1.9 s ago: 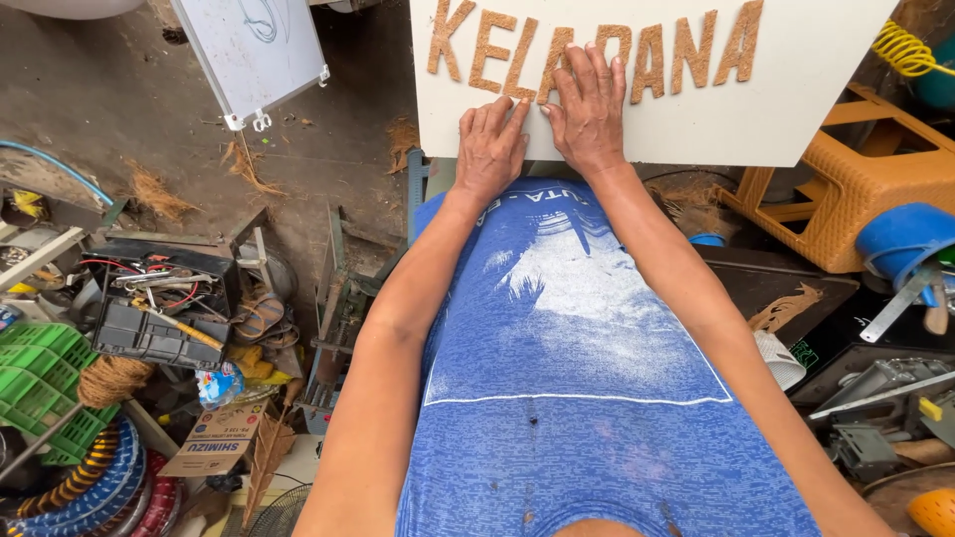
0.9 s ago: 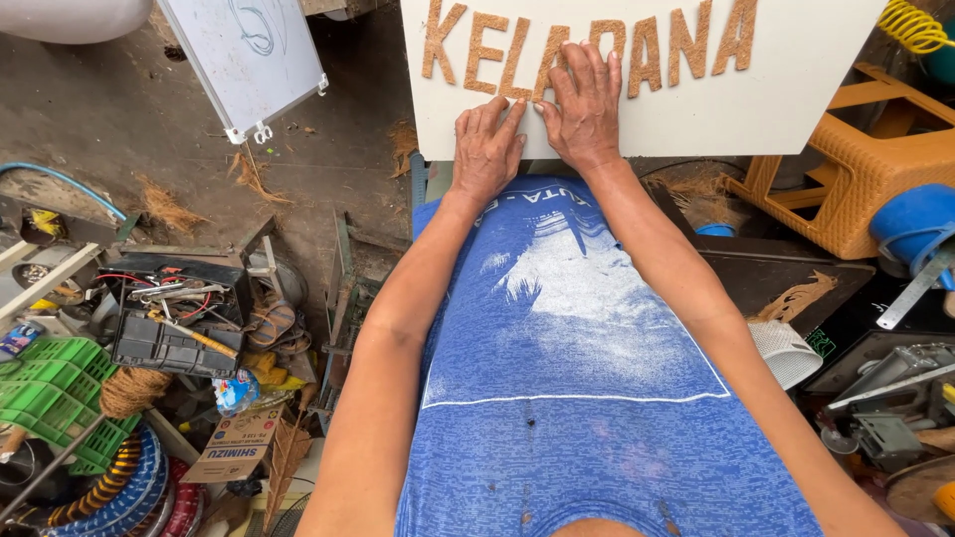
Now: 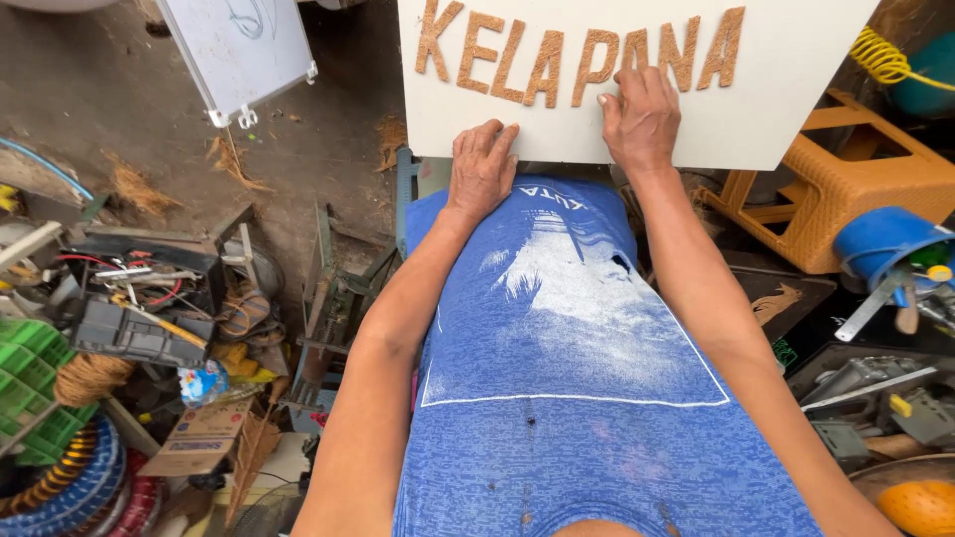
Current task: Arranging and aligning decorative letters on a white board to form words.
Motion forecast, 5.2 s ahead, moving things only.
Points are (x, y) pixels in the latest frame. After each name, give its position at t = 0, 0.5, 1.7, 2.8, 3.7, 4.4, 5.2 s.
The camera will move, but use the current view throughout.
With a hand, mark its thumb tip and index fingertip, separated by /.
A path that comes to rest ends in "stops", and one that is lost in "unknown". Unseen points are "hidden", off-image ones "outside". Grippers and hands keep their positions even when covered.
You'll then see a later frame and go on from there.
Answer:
brown fiber letter A: (634, 52) (634, 52) (634, 52) (639, 67) (625, 77) (620, 71) (630, 67)
left hand: (511, 154)/(514, 128) (546, 159)/(553, 124) (552, 151)/(563, 111) (545, 152)/(559, 114) (558, 157)/(570, 117) (565, 154)/(572, 115) (562, 162)/(569, 125)
right hand: (605, 90)/(617, 81) (584, 98)/(591, 75) (572, 91)/(579, 76) (637, 86)/(644, 59) (624, 57)/(615, 31) (617, 54)/(611, 52) (636, 91)/(633, 58)

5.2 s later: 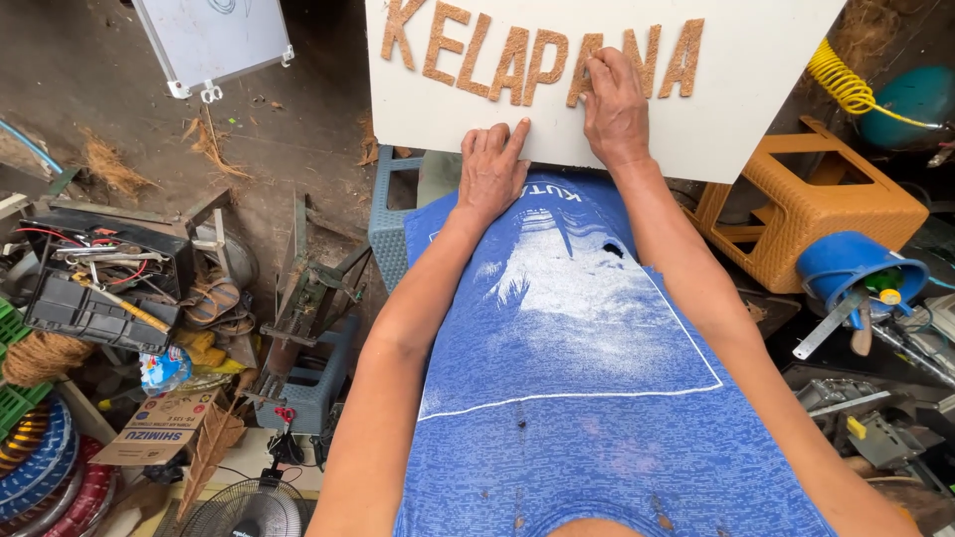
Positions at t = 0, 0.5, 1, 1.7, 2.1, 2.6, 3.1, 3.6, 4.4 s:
brown fiber letter N: (643, 61) (643, 61) (643, 61) (643, 61) (643, 61) (634, 61) (625, 61) stops
left hand: (520, 158)/(525, 121) (548, 158)/(553, 113) stops
right hand: (592, 92)/(588, 57) (587, 88)/(582, 58) (589, 88)/(580, 60) (587, 90)/(580, 60) (610, 80)/(614, 64) (626, 82)/(643, 51) (617, 76)/(632, 50) (627, 86)/(625, 57) (616, 100)/(624, 59)

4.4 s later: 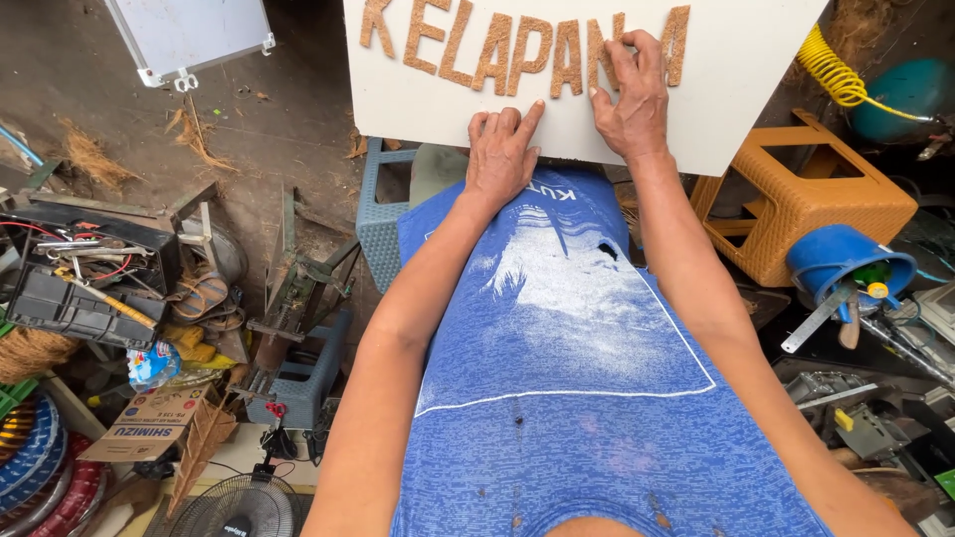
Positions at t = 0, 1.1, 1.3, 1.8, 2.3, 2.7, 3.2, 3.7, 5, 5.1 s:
brown fiber letter A: (675, 45) (675, 45) (675, 45) (675, 45) (670, 47) (652, 50) (641, 50) (638, 50) (634, 57) (634, 57)
left hand: (530, 148)/(539, 103) (528, 148)/(540, 105) (529, 147)/(541, 105) (525, 146)/(542, 105) (523, 146)/(539, 104) (522, 146)/(538, 106) (521, 146)/(539, 105) (522, 147)/(538, 106) (433, 140)/(428, 91) (440, 145)/(444, 97)
right hand: (601, 91)/(609, 47) (601, 95)/(610, 42) (599, 99)/(609, 40) (595, 86)/(610, 43) (663, 70)/(689, 32) (648, 78)/(662, 42) (635, 73)/(654, 34) (636, 70)/(652, 34) (603, 181)/(624, 158) (598, 186)/(619, 162)

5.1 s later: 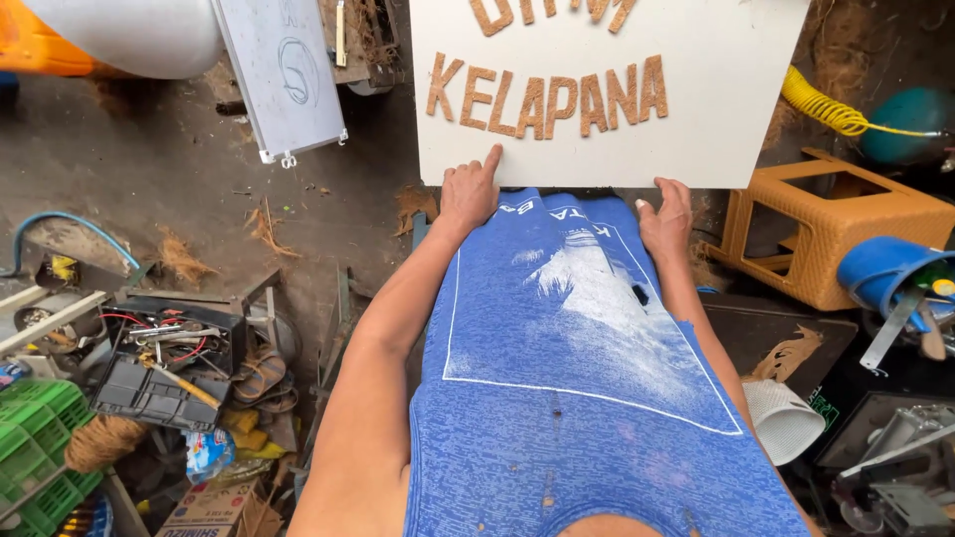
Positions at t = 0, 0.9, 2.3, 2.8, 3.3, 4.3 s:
left hand: (495, 185)/(498, 145) (507, 185)/(526, 148) (502, 183)/(523, 148) (503, 184)/(524, 149) (505, 183)/(525, 148) (516, 196)/(526, 150)
right hand: (638, 205)/(654, 181) (623, 210)/(633, 186) (608, 173)/(623, 135) (582, 185)/(590, 145) (559, 190)/(557, 144) (685, 165)/(707, 132)

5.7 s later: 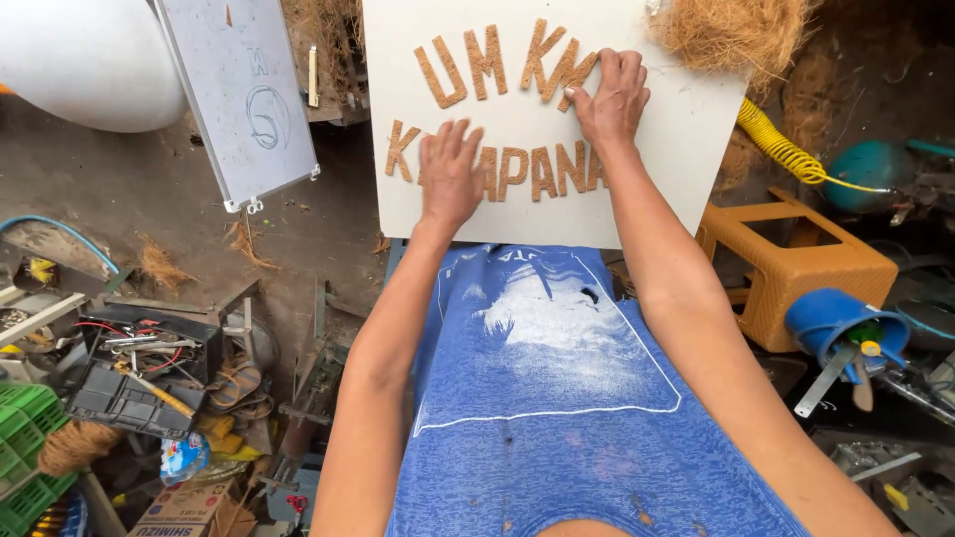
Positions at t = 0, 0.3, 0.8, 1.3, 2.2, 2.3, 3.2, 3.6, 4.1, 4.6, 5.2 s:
brown fiber letter K: (540, 57) (540, 57) (540, 57) (540, 57) (538, 72) (535, 73) (524, 76) (521, 76) (529, 69) stops
left hand: (485, 163)/(480, 130) (422, 136)/(418, 103) (445, 88)/(448, 41) (518, 122)/(535, 81) (489, 93)/(484, 37) (486, 92)/(481, 37) (478, 66)/(470, 15) (483, 63)/(461, 17) (445, 107)/(421, 50) (446, 106)/(427, 56) (445, 99)/(429, 53)
right hand: (569, 87)/(600, 60) (574, 91)/(591, 58) (566, 89)/(597, 57) (578, 89)/(602, 59) (528, 84)/(538, 27) (525, 89)/(535, 35) (510, 94)/(515, 46) (506, 92)/(513, 46) (558, 79)/(583, 46) (542, 91)/(571, 50) (533, 86)/(559, 58)

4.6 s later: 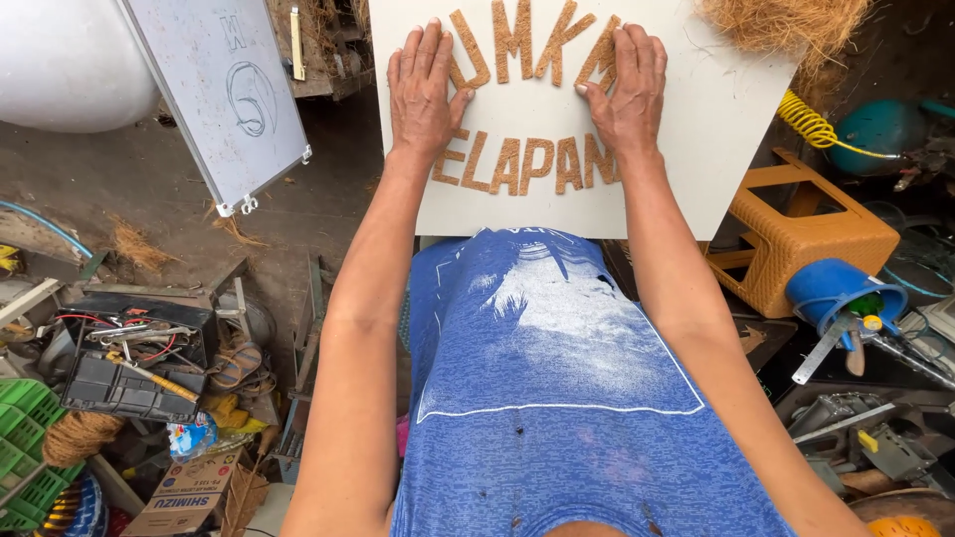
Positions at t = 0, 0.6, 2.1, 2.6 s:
left hand: (467, 90)/(447, 35) (465, 83)/(450, 32) (444, 263)/(411, 255) (464, 282)/(451, 273)
right hand: (581, 78)/(617, 29) (575, 76)/(606, 42) (697, 201)/(718, 177) (692, 200)/(713, 175)

